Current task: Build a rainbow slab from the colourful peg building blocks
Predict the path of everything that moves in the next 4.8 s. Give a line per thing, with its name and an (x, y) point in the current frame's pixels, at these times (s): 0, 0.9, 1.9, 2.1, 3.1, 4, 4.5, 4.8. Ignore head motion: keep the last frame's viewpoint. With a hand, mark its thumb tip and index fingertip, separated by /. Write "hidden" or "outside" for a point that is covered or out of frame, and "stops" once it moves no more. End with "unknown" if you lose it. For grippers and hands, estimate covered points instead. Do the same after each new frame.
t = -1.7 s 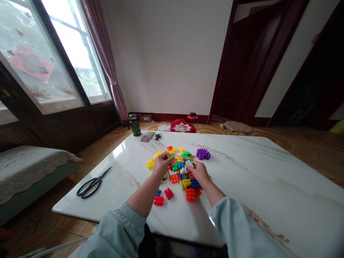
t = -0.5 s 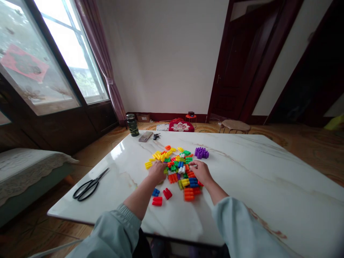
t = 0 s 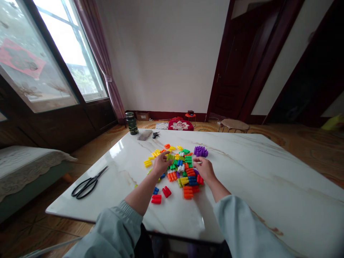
purple peg block: hidden (193, 171) (207, 157) (203, 157) hidden hidden hidden hidden
purple peg block: hidden hidden (178, 177) (178, 177) (178, 177) (175, 164) (173, 169) (175, 176)
left hand: (171, 160)/(170, 153) (177, 177)/(184, 173) (177, 179)/(179, 176) (177, 179)/(179, 176) (177, 179)/(180, 176) (173, 168)/(173, 168) (169, 172)/(170, 171) (170, 174)/(172, 172)
right hand: (195, 163)/(193, 160) (190, 174)/(191, 174) (206, 158)/(205, 156) (202, 158)/(201, 156) (194, 157)/(193, 157) (190, 161)/(188, 162) (182, 160)/(183, 157) (181, 160)/(183, 157)

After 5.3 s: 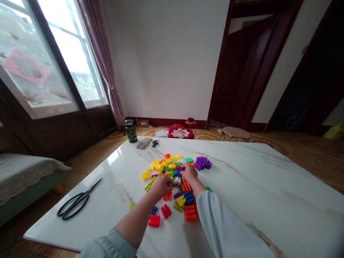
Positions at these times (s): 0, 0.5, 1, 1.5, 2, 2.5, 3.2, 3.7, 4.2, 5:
purple peg block: (181, 169) (209, 172) (208, 170) (206, 168) hidden hidden hidden hidden hidden hidden
purple peg block: (178, 194) (178, 194) (178, 194) (178, 194) (178, 194) (178, 194) (179, 188) (180, 183) (184, 178) (185, 171)
purple peg block: hidden hidden hidden hidden hidden hidden hidden (173, 176) (181, 177) (182, 177)
left hand: (170, 188)/(173, 185) (174, 192)/(178, 188) (174, 192)/(179, 188) (174, 188)/(178, 187) (162, 176)/(167, 172) (165, 180)/(167, 174) (161, 174)/(164, 171) (172, 177)/(171, 175) (185, 183)/(181, 177) (185, 175)/(183, 175)
right hand: (182, 172)/(181, 169) (209, 171)/(209, 170) (208, 171)/(207, 169) (205, 170)/(205, 168) (203, 173)/(201, 172) (203, 173)/(201, 174) (180, 197)/(175, 192) (183, 187)/(180, 184) (181, 181)/(182, 177) (183, 172)/(183, 170)

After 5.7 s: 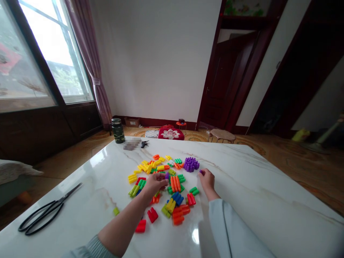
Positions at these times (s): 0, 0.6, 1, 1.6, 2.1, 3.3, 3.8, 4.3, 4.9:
purple peg block: (167, 176) (168, 176) (167, 174) (206, 172) (200, 168) hidden hidden hidden hidden
left hand: (173, 181)/(168, 179) (173, 182)/(169, 178) (172, 179)/(166, 176) (171, 183)/(171, 179) (170, 185)/(170, 181) (158, 179)/(160, 174) (151, 180)/(154, 176) (145, 183)/(148, 179) (165, 224)/(166, 199)
right hand: (200, 174)/(200, 173) (196, 170)/(196, 168) (167, 174)/(167, 172) (204, 172)/(203, 170) (199, 169)/(199, 166) (203, 207)/(202, 203) stops

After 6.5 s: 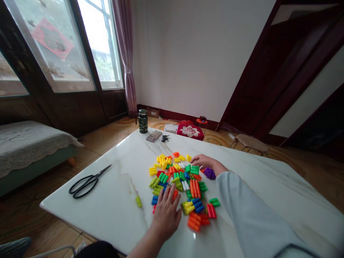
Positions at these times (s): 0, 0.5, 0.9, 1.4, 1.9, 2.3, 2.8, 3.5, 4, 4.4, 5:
red two-peg block: (174, 216) (174, 216) (174, 216) (174, 216) (174, 216) (174, 216) (174, 216) (174, 216) (180, 220) (177, 209) (177, 208)
left hand: (180, 210)/(181, 196) (180, 210)/(181, 196) (181, 210)/(181, 196) (156, 201)/(148, 189) (172, 188)/(168, 175) (169, 197)/(169, 183) (169, 191)/(170, 180) (178, 177)/(179, 166) (182, 231)/(184, 205) (180, 213)/(181, 192) (179, 212)/(180, 192)
right hand: (195, 166)/(192, 164) (198, 168)/(196, 168) (205, 190)/(207, 183) (208, 214)/(217, 204) (207, 215)/(217, 204) (207, 214)/(216, 203) (207, 214)/(216, 203) (207, 214)/(216, 203) (208, 214)/(216, 203) (211, 215)/(212, 203) (194, 207)/(197, 195)

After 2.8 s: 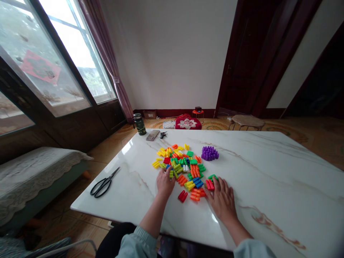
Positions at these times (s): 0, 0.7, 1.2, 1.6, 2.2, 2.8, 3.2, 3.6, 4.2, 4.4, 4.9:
red two-peg block: (183, 196) (183, 196) (184, 196) (180, 189) stops
left hand: (172, 177)/(172, 168) (177, 164)/(177, 155) (187, 204)/(185, 184) (184, 192)/(182, 176) stops
right hand: (207, 188)/(214, 178) (207, 188)/(214, 178) (208, 188)/(214, 178) (210, 188)/(210, 179) (194, 184)/(195, 174) (160, 156)/(158, 150) (159, 156)/(159, 154) (161, 156)/(159, 153) (176, 158)/(174, 155) (183, 170)/(178, 167) (184, 152)/(181, 149)

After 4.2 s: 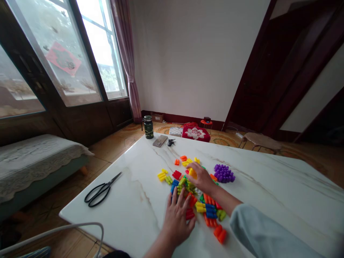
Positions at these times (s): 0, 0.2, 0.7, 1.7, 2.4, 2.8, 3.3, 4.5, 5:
yellow peg block: hidden hidden hidden hidden hidden hidden hidden (215, 179) (239, 204)
right hand: (188, 175)/(186, 170) (195, 192)/(189, 186) (196, 168)/(193, 164) (181, 166)/(184, 159) (197, 172)/(196, 171) (188, 178)/(184, 172) (158, 180)/(157, 175) (218, 183)/(218, 181) (241, 203)/(242, 197)

